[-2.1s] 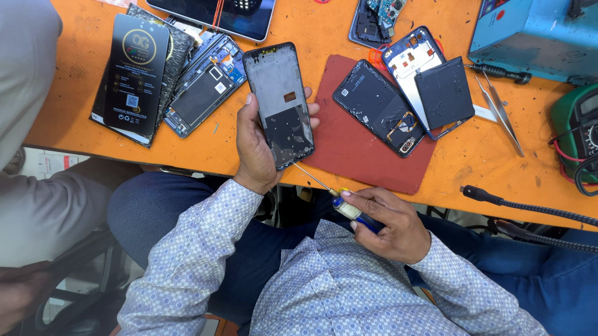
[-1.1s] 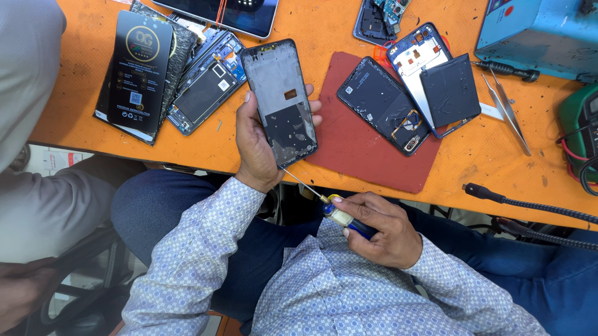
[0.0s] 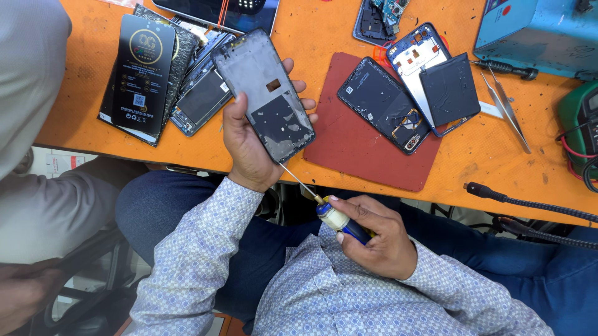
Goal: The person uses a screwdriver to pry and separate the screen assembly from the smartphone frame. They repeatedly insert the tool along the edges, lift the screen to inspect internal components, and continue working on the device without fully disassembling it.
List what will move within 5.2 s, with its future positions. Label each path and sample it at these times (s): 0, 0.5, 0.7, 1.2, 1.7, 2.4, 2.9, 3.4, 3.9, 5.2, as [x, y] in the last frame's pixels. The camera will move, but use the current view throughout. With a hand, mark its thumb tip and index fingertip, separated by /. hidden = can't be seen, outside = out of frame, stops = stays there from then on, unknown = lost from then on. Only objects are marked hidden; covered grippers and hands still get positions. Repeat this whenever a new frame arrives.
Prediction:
smartphone mid-frame: [263, 95] [254, 96] [248, 96] [244, 95] [245, 94] [250, 97] [265, 104] [281, 112] [316, 132] [290, 121]
blue and white electric screwdriver tool: [333, 217] [328, 215] [323, 218] [314, 221] [310, 219] [308, 219] [309, 215] [310, 209] [379, 176] [385, 197]
left hand: [234, 94]/[283, 64] [190, 98]/[271, 65] [182, 105]/[259, 60] [179, 108]/[254, 65] [178, 107]/[257, 62] [185, 108]/[267, 66] [203, 108]/[286, 73] [222, 113]/[308, 86] [296, 119]/[327, 123] [279, 112]/[275, 81]
right hand: [344, 238]/[332, 197] [337, 237]/[328, 196] [329, 241]/[323, 200] [319, 242]/[315, 200] [314, 242]/[312, 200] [314, 242]/[310, 201] [314, 238]/[310, 195] [317, 232]/[312, 189] [382, 200]/[390, 157] [390, 219]/[390, 181]

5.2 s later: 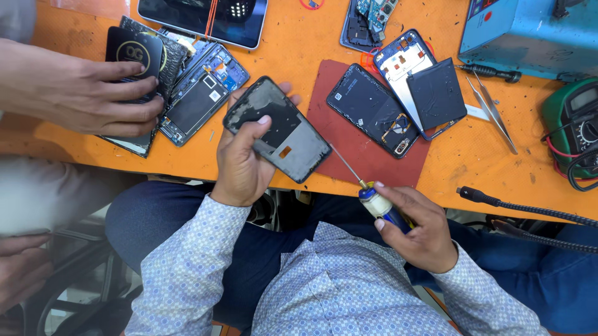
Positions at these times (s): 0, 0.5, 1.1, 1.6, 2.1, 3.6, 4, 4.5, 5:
smartphone mid-frame: [278, 130] [274, 122] [274, 122] [274, 122] [273, 122] [271, 122] [271, 121] [263, 131] [335, 143]
blue and white electric screwdriver tool: [376, 202] [369, 200] [368, 202] [368, 202] [367, 202] [369, 200] [358, 213] [370, 214] [427, 187]
left hand: [266, 122]/[262, 90] [277, 109]/[254, 64] [274, 107]/[252, 66] [275, 106]/[253, 66] [275, 105]/[251, 65] [271, 106]/[246, 66] [271, 105]/[246, 65] [222, 103]/[241, 80] [325, 140]/[305, 119]
right hand: [381, 223]/[379, 185] [376, 221]/[366, 187] [377, 223]/[363, 189] [380, 222]/[362, 190] [378, 223]/[362, 189] [380, 221]/[364, 187] [374, 232]/[352, 201] [379, 233]/[370, 199] [428, 209]/[439, 167]

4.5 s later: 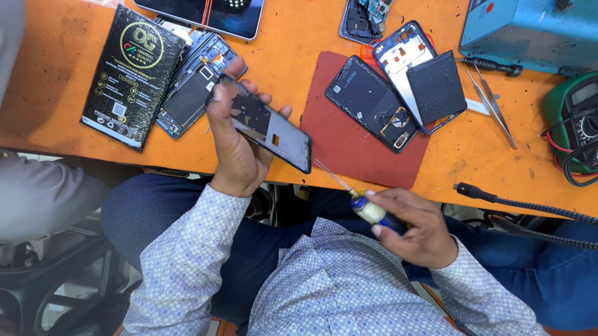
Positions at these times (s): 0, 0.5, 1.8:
smartphone mid-frame: [262, 124] [334, 138] [345, 172]
blue and white electric screwdriver tool: [369, 209] [427, 182] [295, 304]
left hand: [221, 94]/[240, 71] [325, 134]/[305, 113] [307, 325]/[312, 303]
right hand: [378, 228]/[370, 194] [428, 204]/[439, 163] [364, 285]/[376, 275]

